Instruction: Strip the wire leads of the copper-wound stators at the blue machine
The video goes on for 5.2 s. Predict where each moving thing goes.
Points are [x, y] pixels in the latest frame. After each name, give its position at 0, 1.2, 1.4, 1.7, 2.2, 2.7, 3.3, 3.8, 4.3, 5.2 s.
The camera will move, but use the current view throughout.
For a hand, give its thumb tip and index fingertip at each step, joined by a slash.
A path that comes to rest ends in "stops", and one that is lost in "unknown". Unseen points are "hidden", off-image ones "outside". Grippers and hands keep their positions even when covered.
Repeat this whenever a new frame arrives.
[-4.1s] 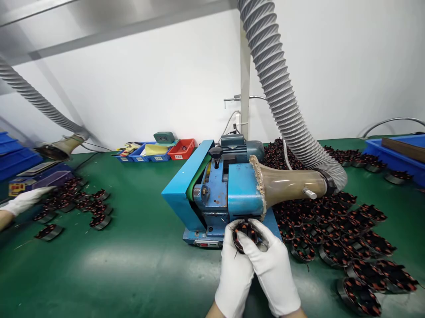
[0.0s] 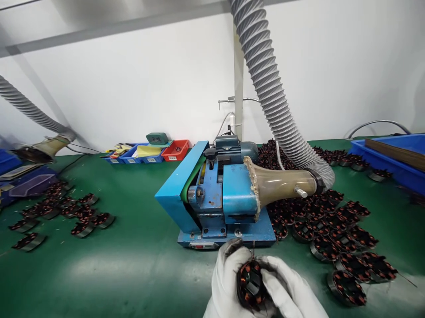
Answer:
black copper-wound stator: [252, 284] hidden hidden [247, 244] [249, 239] [257, 290] [253, 290] hidden hidden [244, 258]

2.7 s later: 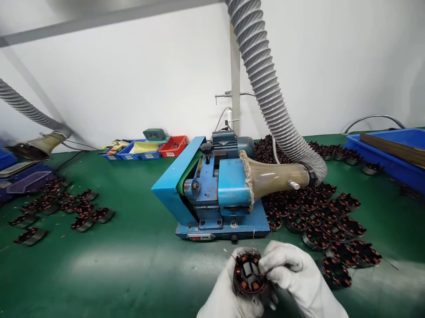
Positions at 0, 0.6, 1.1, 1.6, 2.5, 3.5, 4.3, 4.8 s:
black copper-wound stator: [249, 274] [246, 275] hidden hidden [237, 247] [235, 262] [103, 223] [103, 223]
black copper-wound stator: [274, 222] [274, 222] [274, 222] [274, 222] [274, 222] [274, 222] [279, 232] [273, 288]
left hand: [246, 245]/[249, 256] [245, 251]/[244, 249] unknown
right hand: [272, 272]/[269, 274] [297, 256]/[289, 270] [291, 235]/[281, 230] [293, 226]/[289, 218] [233, 242]/[238, 228] [245, 269]/[246, 241] [275, 236]/[273, 227] [285, 296]/[276, 272]

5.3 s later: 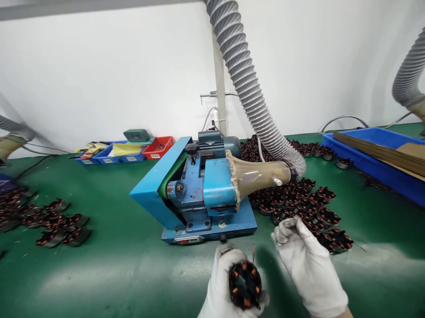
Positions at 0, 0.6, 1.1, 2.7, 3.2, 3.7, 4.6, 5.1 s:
black copper-wound stator: [245, 284] [226, 223] [228, 231] [226, 277] [234, 289] [225, 229] [226, 227] [225, 258]
left hand: [257, 288]/[242, 254] [229, 225]/[220, 215] [228, 234]/[220, 223] [234, 264]/[233, 249] [252, 294]/[236, 259] [227, 233]/[225, 217] [229, 228]/[224, 214] [219, 246]/[218, 239]
right hand: [289, 227]/[282, 233] [214, 218]/[221, 216] [214, 231]/[222, 226] [266, 259]/[256, 249] [273, 224]/[270, 216] [217, 232]/[220, 220] [217, 226]/[217, 219] [215, 267]/[219, 238]

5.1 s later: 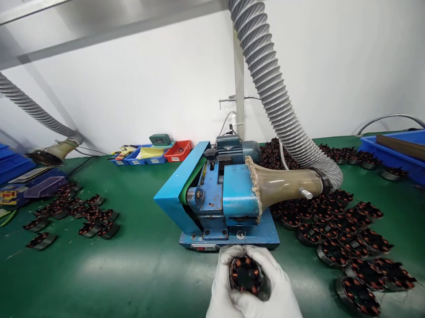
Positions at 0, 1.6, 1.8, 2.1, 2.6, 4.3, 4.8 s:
black copper-wound stator: [248, 276] [263, 305] [263, 302] [262, 297] [246, 238] [235, 299] [110, 237]
right hand: [235, 282]/[239, 249] [280, 256]/[279, 258] [287, 258]/[280, 246] [291, 237]/[286, 232] [237, 235]/[240, 224] [249, 304]/[251, 270] [356, 304]/[356, 290]

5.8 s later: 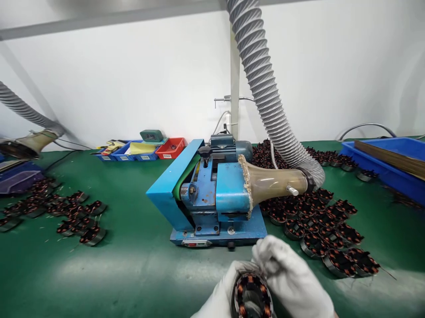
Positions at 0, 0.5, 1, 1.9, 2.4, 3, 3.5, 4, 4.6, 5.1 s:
black copper-wound stator: [252, 298] [238, 233] [244, 243] [244, 264] [245, 292] [243, 273] [239, 235] [239, 276] [235, 282] [236, 276]
left hand: outside/[258, 273] [237, 236]/[229, 224] [244, 243]/[234, 231] [246, 264]/[236, 240] [250, 286]/[243, 260] [251, 289]/[238, 247] [239, 235]/[235, 222] [256, 290]/[238, 247] [235, 295]/[248, 264] [248, 298]/[242, 257]
right hand: [276, 242]/[277, 259] [227, 230]/[232, 225] [232, 239]/[237, 234] [236, 258]/[241, 245] [284, 242]/[278, 252] [260, 247]/[259, 231] [226, 234]/[229, 223] [253, 294]/[245, 250] [249, 284]/[247, 269] [258, 275]/[263, 283]

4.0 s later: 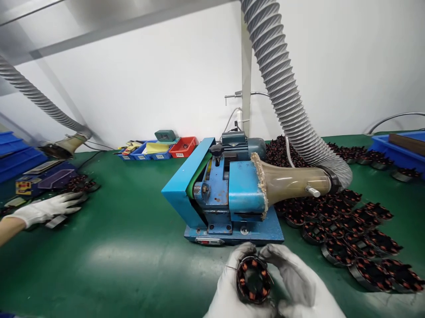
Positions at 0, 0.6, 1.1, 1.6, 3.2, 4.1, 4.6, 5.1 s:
black copper-wound stator: [254, 279] [250, 284] [251, 279] [258, 287] [249, 233] [250, 250] [179, 284] hidden
black copper-wound stator: [339, 253] [339, 253] [339, 253] [339, 253] [339, 253] [339, 253] [339, 253] [295, 292]
left hand: [272, 294]/[252, 248] [251, 299]/[263, 267] [264, 304]/[256, 259] [253, 265]/[266, 267] [255, 234]/[246, 225] [256, 247]/[250, 235] [197, 288]/[189, 268] unknown
right hand: [269, 299]/[260, 252] [265, 289]/[263, 273] [275, 281]/[280, 289] [285, 297]/[276, 260] [243, 230]/[244, 223] [245, 248]/[248, 237] [295, 268]/[294, 254] [300, 308]/[294, 297]

